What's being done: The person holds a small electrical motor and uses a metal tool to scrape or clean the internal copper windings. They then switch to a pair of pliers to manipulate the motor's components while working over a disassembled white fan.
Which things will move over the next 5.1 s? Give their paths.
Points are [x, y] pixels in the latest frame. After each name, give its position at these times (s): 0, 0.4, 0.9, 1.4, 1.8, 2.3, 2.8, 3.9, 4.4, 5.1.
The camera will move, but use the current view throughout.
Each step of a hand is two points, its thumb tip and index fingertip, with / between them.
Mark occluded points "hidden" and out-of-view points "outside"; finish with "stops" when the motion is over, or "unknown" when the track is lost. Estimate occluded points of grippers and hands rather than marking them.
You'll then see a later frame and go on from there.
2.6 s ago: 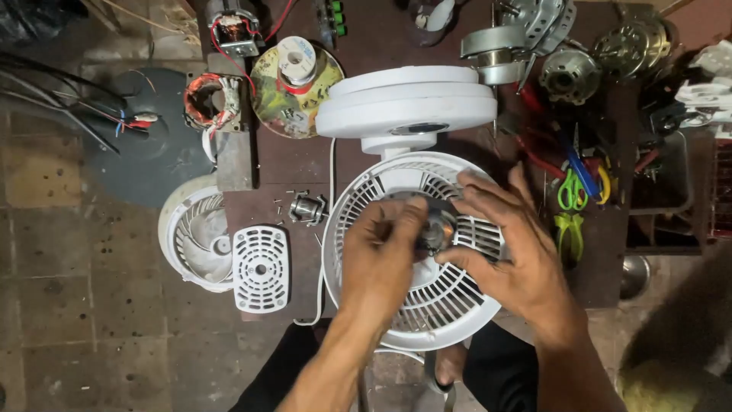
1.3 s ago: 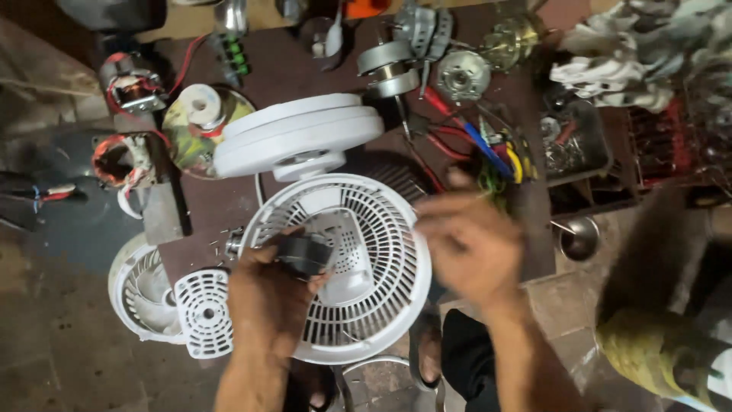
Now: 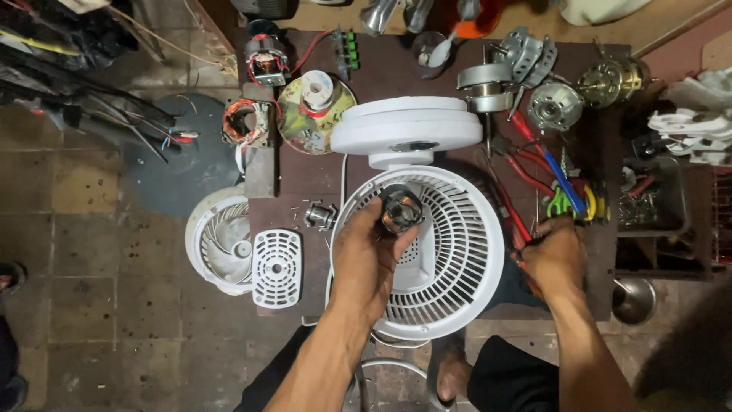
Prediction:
small motor stator with copper windings: [401, 211] [410, 212] [428, 224] [427, 240] [430, 245] [426, 236] [426, 232] [419, 225] [414, 218] [418, 222]
thin metal rod with looped end: hidden hidden hidden hidden [555, 233] [568, 215] [554, 226] [505, 223] [477, 228] [439, 234]
left hand: [374, 201]/[391, 205] [396, 211]/[396, 209] [437, 257]/[415, 224] [418, 276]/[408, 220] [422, 271]/[418, 233] [425, 274]/[404, 215] [429, 270]/[405, 211] [422, 263]/[395, 202] [408, 236]/[398, 192] [398, 221]/[411, 201]
right hand: [531, 253]/[537, 237] [519, 254]/[535, 238] [521, 254]/[532, 235] [539, 249]/[558, 222] [566, 232]/[579, 226] [568, 215]/[574, 206] [559, 219]/[558, 194] [503, 247]/[501, 217] [483, 254]/[477, 226] [459, 254]/[436, 225]

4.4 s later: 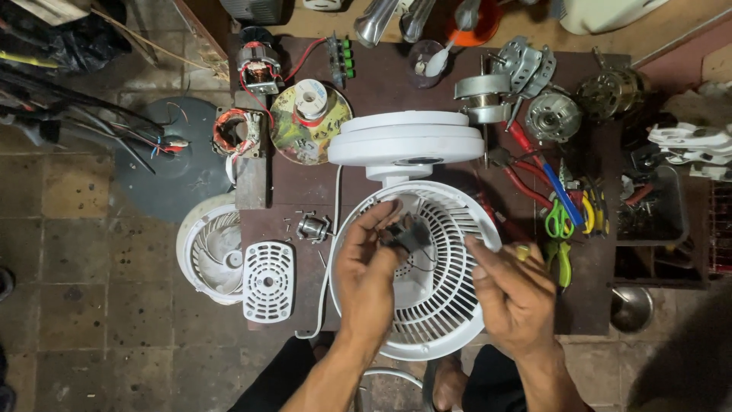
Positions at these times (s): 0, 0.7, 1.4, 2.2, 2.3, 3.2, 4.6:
thin metal rod with looped end: [471, 244] [432, 250] hidden hidden hidden hidden hidden
left hand: [400, 254]/[390, 207] [389, 237]/[403, 215] [396, 237]/[407, 213] [393, 238]/[407, 215] [385, 234]/[402, 214] [390, 235]/[410, 221] [392, 234]/[415, 222]
right hand: [476, 272]/[471, 243] [452, 271]/[428, 241] [451, 272]/[428, 240] [449, 271]/[428, 241] [453, 272]/[431, 245] [461, 267]/[444, 243] [470, 253]/[456, 234]

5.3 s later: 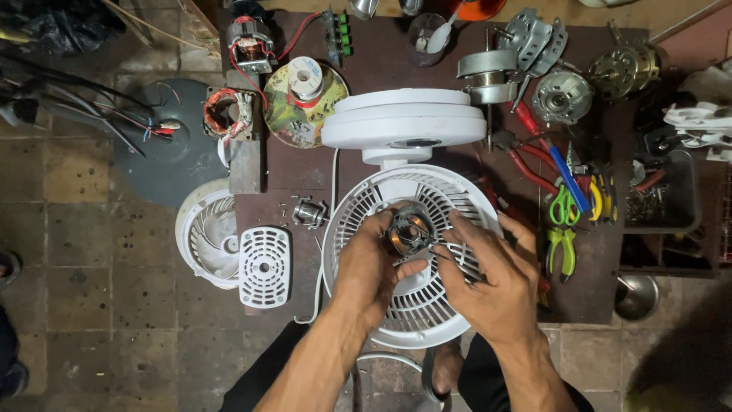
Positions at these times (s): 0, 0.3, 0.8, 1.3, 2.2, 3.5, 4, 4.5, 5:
thin metal rod with looped end: [457, 261] [452, 256] [461, 247] [468, 242] hidden [482, 257] [476, 267] [488, 260] [496, 269]
left hand: [386, 215]/[410, 208] [388, 217]/[410, 206] [377, 213]/[397, 198] [376, 213]/[397, 197] [376, 217]/[399, 198] [389, 211]/[409, 202] [383, 213]/[409, 198] [379, 212]/[396, 204] [378, 211]/[408, 206]
right hand: [441, 246]/[452, 218] [435, 246]/[444, 219] [437, 246]/[468, 210] [441, 240]/[457, 230] [454, 241]/[471, 230] [453, 246]/[456, 236] [451, 255]/[453, 243] [460, 257]/[466, 250] [469, 263]/[484, 254]

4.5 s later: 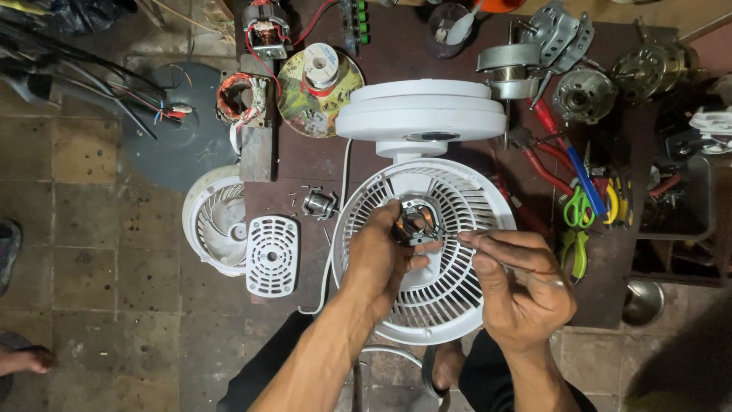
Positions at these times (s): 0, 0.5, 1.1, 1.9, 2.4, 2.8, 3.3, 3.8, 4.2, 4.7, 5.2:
small motor stator with copper windings: [417, 219] [419, 217] [418, 209] [424, 205] [427, 204] [428, 206] [433, 210] stops
thin metal rod with looped end: [506, 259] [513, 268] [495, 279] [516, 270] [488, 277] [485, 279] [485, 278] [486, 274] [494, 270] [508, 258] [520, 237]
left hand: [392, 206]/[408, 198] [391, 204]/[421, 200] [393, 195]/[415, 183] [397, 190]/[415, 187] [399, 188]/[419, 187] [400, 190]/[418, 187] [408, 191]/[423, 180] [416, 195]/[425, 182] [413, 196]/[421, 188] [407, 195]/[422, 186] [417, 200]/[422, 185]
right hand: [476, 254]/[483, 248] [485, 261]/[502, 253] [464, 264]/[480, 258] [494, 258]/[505, 248] [459, 261]/[475, 256] [460, 263]/[475, 259] [460, 260]/[476, 255] [462, 255]/[475, 248] [469, 253]/[480, 251] [481, 248]/[493, 244] [506, 231]/[510, 230]

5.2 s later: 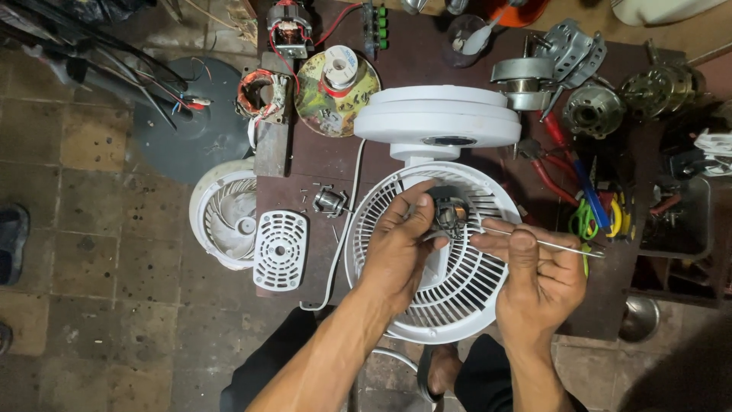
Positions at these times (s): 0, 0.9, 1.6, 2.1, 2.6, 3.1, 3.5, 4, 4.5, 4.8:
thin metal rod with looped end: [532, 240] [475, 284] [475, 281] [517, 270] [517, 268] [515, 266] [515, 264] [516, 263] [521, 268] [520, 268]
left hand: [431, 200]/[435, 187] [411, 199]/[420, 193] [414, 200]/[419, 197] [425, 198]/[434, 183] [419, 197]/[432, 183] [424, 194]/[440, 186] [432, 197]/[445, 185] [439, 202]/[449, 183] [444, 203]/[456, 187] [442, 204]/[453, 188]
right hand: [519, 234]/[522, 233] [452, 265]/[460, 255] [448, 262]/[454, 256] [488, 257]/[497, 243] [490, 253]/[503, 251] [484, 244]/[495, 246] [486, 242]/[494, 241] [486, 238]/[497, 240] [491, 242]/[499, 248] [489, 241]/[496, 246]

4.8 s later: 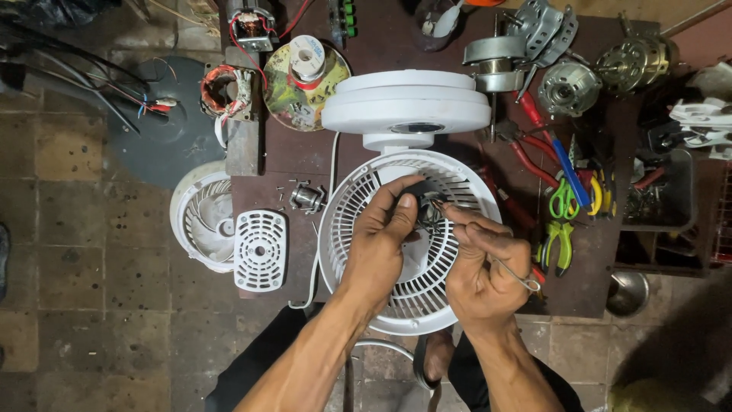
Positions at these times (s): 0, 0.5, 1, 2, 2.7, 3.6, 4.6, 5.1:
small motor stator with copper windings: [428, 207] [426, 206] [423, 198] [416, 223] [419, 222] [421, 225] [420, 225] [427, 225]
thin metal rod with looped end: [491, 254] [492, 249] [507, 232] [535, 245] [538, 235] [538, 233] [539, 229] [541, 246]
left hand: [411, 194]/[423, 176] [406, 191]/[420, 173] [401, 188]/[414, 172] [434, 244]/[400, 213] [435, 248]/[404, 208] [438, 250]/[409, 212] [439, 252]/[407, 212] [442, 256]/[414, 214]
right hand: [459, 228]/[467, 233] [459, 224]/[465, 227] [489, 219]/[496, 219] [517, 242]/[519, 233] [521, 233]/[524, 221] [522, 231]/[523, 221] [513, 231]/[516, 220] [517, 239]/[527, 233]

